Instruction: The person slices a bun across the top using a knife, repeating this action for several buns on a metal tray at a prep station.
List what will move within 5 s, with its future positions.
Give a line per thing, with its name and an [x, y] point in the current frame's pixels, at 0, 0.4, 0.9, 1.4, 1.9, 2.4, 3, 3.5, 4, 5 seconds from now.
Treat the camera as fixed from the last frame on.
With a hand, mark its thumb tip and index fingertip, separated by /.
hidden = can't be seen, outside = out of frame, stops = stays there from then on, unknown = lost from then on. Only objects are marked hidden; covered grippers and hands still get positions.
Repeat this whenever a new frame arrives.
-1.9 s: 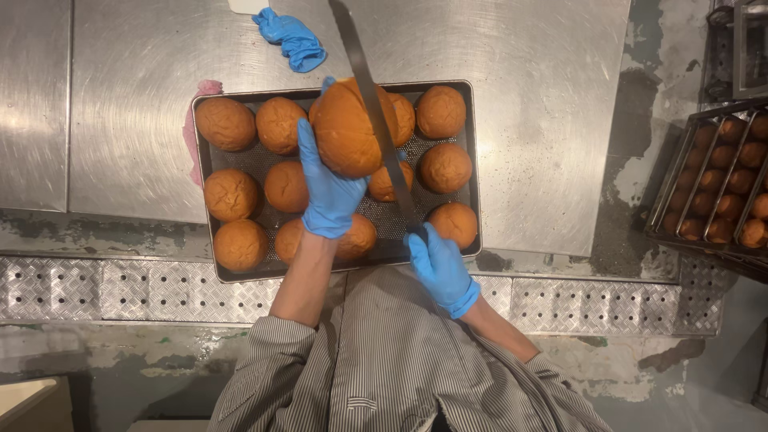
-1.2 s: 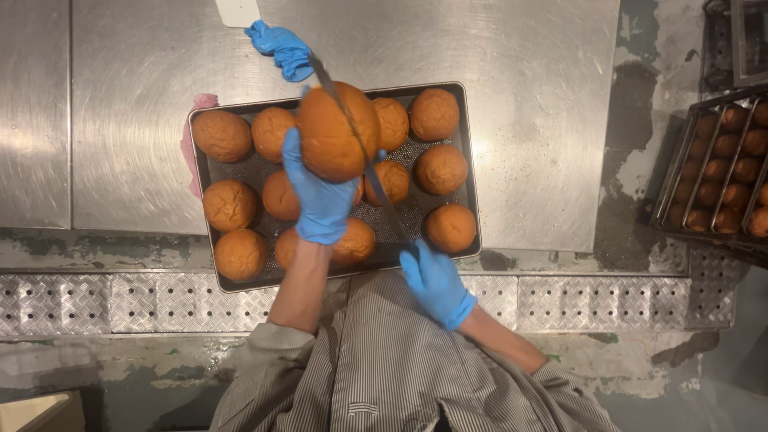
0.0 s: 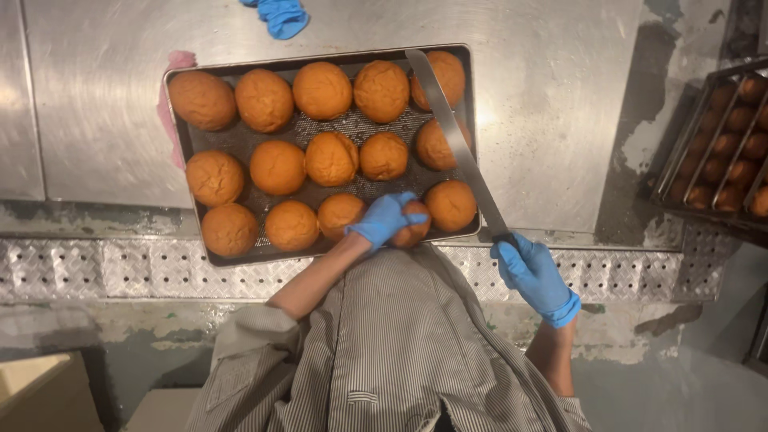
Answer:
long serrated knife: [460, 149] [460, 136] [439, 129] [439, 135] [369, 118] [350, 161] [339, 159] [352, 189] [351, 102] [333, 169]
round golden bun: [408, 223] [452, 221] stops
round golden bun: [277, 167] [292, 172] [311, 178] [334, 171] [358, 150] [305, 133] [314, 146] [245, 126] [336, 133] [284, 135]
left hand: [423, 218]/[415, 194] [312, 156]/[298, 151] [318, 152]/[303, 148] [307, 158]/[333, 142] [305, 129]/[356, 112] [243, 119]/[299, 85] [253, 132]/[305, 94] [188, 128]/[224, 78] [271, 130]/[311, 95] [248, 132]/[250, 90]
right hand: [501, 247]/[493, 255] [499, 231]/[491, 239] [482, 222]/[476, 232] [462, 231]/[456, 239] [408, 236]/[410, 228] [406, 256]/[415, 240] [390, 243]/[400, 232] [422, 254]/[429, 245] [392, 225]/[393, 217] [389, 256]/[399, 240]

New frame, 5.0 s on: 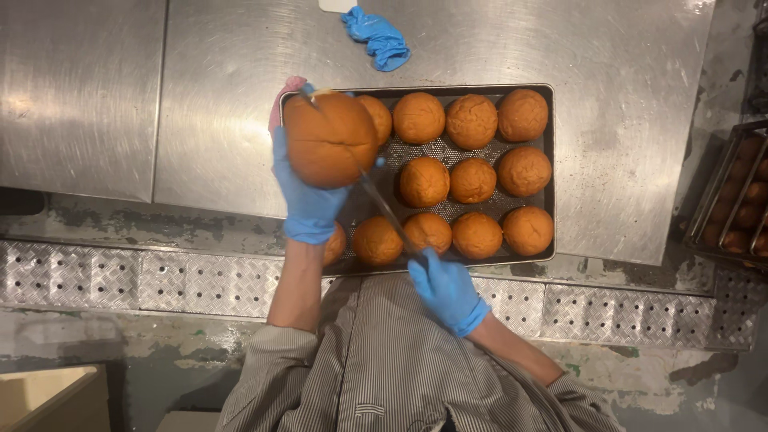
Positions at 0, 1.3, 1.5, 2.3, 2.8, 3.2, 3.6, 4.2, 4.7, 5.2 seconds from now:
long serrated knife: [364, 180] [356, 111] [358, 112] [349, 142] [359, 198] [415, 178] [387, 185] [391, 178] [393, 179] [395, 172]
round golden bun: [330, 139] [311, 135] [302, 135] [328, 122] [283, 110] [355, 164] [371, 184] stops
round golden bun: [307, 187] [307, 187] [307, 187] [307, 187] [307, 187] [307, 187] [315, 193] [312, 199] [314, 217] [284, 222]
left hand: [300, 134]/[303, 99] [280, 122]/[313, 82] [278, 122]/[312, 84] [284, 128]/[315, 96] [237, 126]/[265, 96] [359, 161]/[347, 147] [341, 164]/[329, 147] [326, 210]/[314, 175] [334, 231]/[315, 204] [297, 224]/[296, 204]
right hand: [410, 266]/[420, 251] [396, 232]/[408, 215] [396, 230]/[411, 213] [393, 251]/[401, 234] [412, 267]/[422, 255] [453, 261]/[461, 259] [434, 257]/[441, 252] [432, 253]/[439, 247] stops

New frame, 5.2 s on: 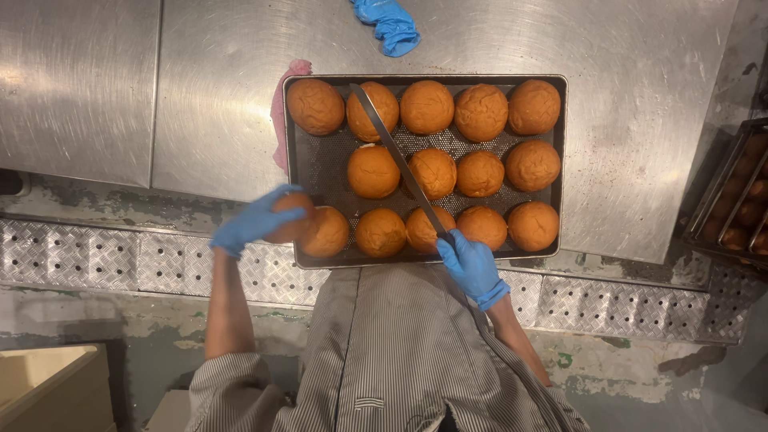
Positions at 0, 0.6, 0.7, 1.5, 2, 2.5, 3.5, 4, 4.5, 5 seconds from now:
long serrated knife: [401, 163] [405, 130] [395, 123] [375, 113] [363, 115] [414, 175] [374, 107] [369, 125] [381, 204] [374, 118]
round golden bun: [289, 216] [372, 144] [384, 142] [378, 137] [388, 147] [275, 94] [379, 140] [378, 139] [231, 118] [348, 132]
left hand: [300, 215]/[300, 194] [324, 132]/[366, 116] [336, 135]/[374, 112] [326, 124]/[356, 98] [332, 132]/[372, 101] [202, 124]/[267, 70] [319, 125]/[351, 104] [318, 122]/[355, 100] [179, 136]/[210, 80] [290, 124]/[319, 90]
right hand: [439, 244]/[445, 243] [425, 238]/[427, 234] [424, 238]/[426, 233] [415, 227]/[423, 215] [410, 224]/[420, 208] [447, 255]/[453, 251] [417, 228]/[423, 215] [408, 236]/[412, 221] [445, 267]/[451, 256] [415, 239]/[417, 234]

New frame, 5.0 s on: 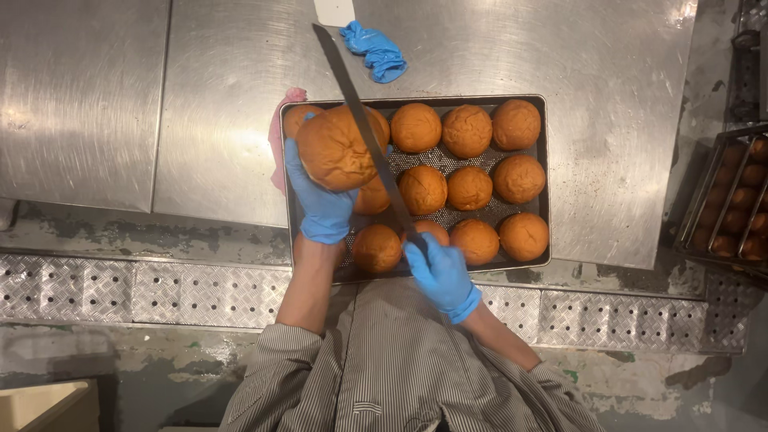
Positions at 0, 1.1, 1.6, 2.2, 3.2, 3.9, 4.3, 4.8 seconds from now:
long serrated knife: [366, 134] [361, 181] [356, 200] [420, 191] [411, 183] [399, 155] [378, 185] [360, 188]
round golden bun: [342, 146] [325, 145] [305, 137] [315, 180] [346, 185] stops
round golden bun: [321, 242] [321, 242] [321, 242] [321, 242] [349, 256] [397, 175] [351, 165] [368, 172]
left hand: [287, 142]/[314, 110] [277, 143]/[318, 114] [257, 141]/[294, 111] [295, 172]/[277, 164] [344, 247]/[342, 231] [342, 155]/[387, 144] [298, 152]/[339, 127] [294, 152]/[333, 120]
right hand: [409, 248]/[411, 243] [404, 265]/[410, 256] [392, 254]/[400, 242] [471, 260]/[474, 257] [446, 265]/[452, 260] [417, 261]/[421, 259] [420, 281]/[423, 274] [405, 276]/[409, 266]

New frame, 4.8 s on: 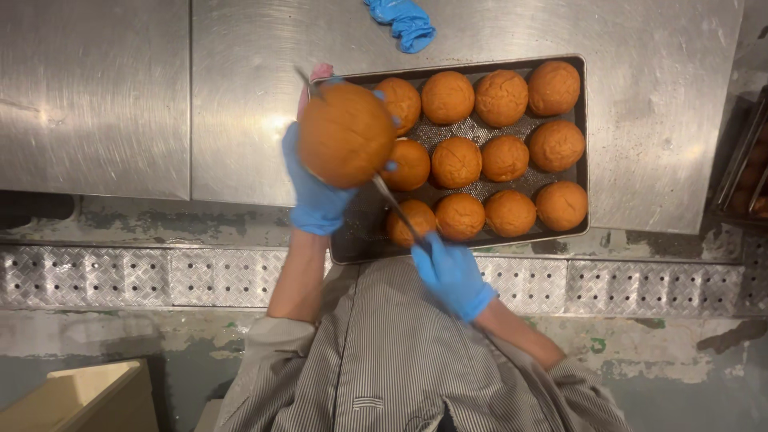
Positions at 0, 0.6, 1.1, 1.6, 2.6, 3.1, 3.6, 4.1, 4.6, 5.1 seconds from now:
long serrated knife: [366, 162] [386, 204] [372, 104] [368, 131] [369, 195] [355, 101] [337, 110] [338, 106] [325, 119] [383, 218]
round golden bun: [346, 134] [250, 106] [349, 125] [330, 138] [238, 124] [310, 132] [300, 136] [323, 145] [323, 150] [231, 148]
left hand: [290, 126]/[330, 89] [195, 121]/[232, 83] [305, 108]/[320, 70] [371, 149]/[346, 109] [198, 129]/[241, 87] [257, 132]/[279, 90] [259, 129]/[290, 83] [278, 135]/[322, 99] [277, 139]/[310, 99] [186, 160]/[214, 130]
right hand: [417, 253]/[421, 242] [439, 270]/[443, 261] [407, 210]/[409, 204] [410, 239]/[414, 232] [433, 250]/[443, 243] [405, 221]/[407, 210] [392, 230]/[400, 223] [398, 232]/[404, 216] [387, 222]/[399, 210] [446, 274]/[449, 269]

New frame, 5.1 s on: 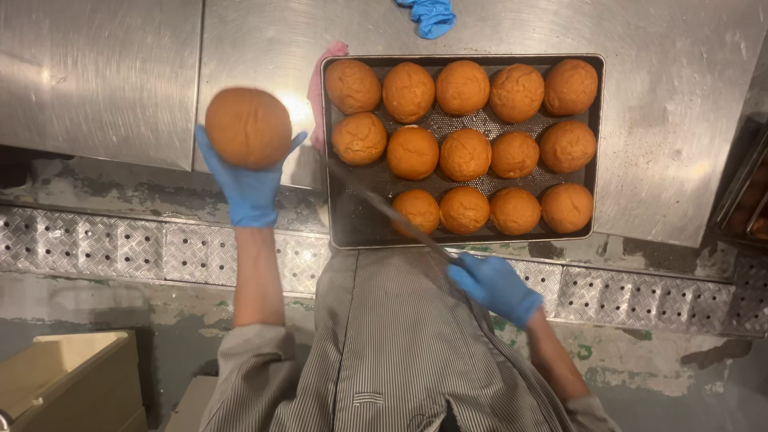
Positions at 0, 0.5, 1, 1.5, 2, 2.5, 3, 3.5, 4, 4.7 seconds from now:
long serrated knife: [391, 212] [476, 155] [490, 145] [487, 143] [424, 133] [406, 150] [380, 144] [381, 194] [398, 89] [376, 165]
round golden bun: [248, 128] [367, 223] stops
round golden bun: [415, 212] [415, 212] [425, 220] [427, 204] [432, 167] [409, 148] [416, 151] [283, 114] [383, 134] [330, 110]
left hand: [195, 136]/[225, 107] [362, 202]/[359, 194] [427, 213]/[410, 192] [407, 204]/[403, 178] [364, 133]/[416, 128] [336, 118]/[383, 102] [327, 116]/[376, 86] [213, 105]/[254, 52] [299, 105]/[332, 62] [261, 96]/[303, 57]
right hand: [451, 274]/[453, 270] [500, 252]/[496, 259] [498, 242]/[494, 249] [495, 237]/[493, 245] [448, 249]/[451, 239] [439, 254]/[447, 244] [423, 247]/[431, 236] [444, 261]/[451, 253] [426, 220]/[429, 212] [424, 259]/[431, 252]

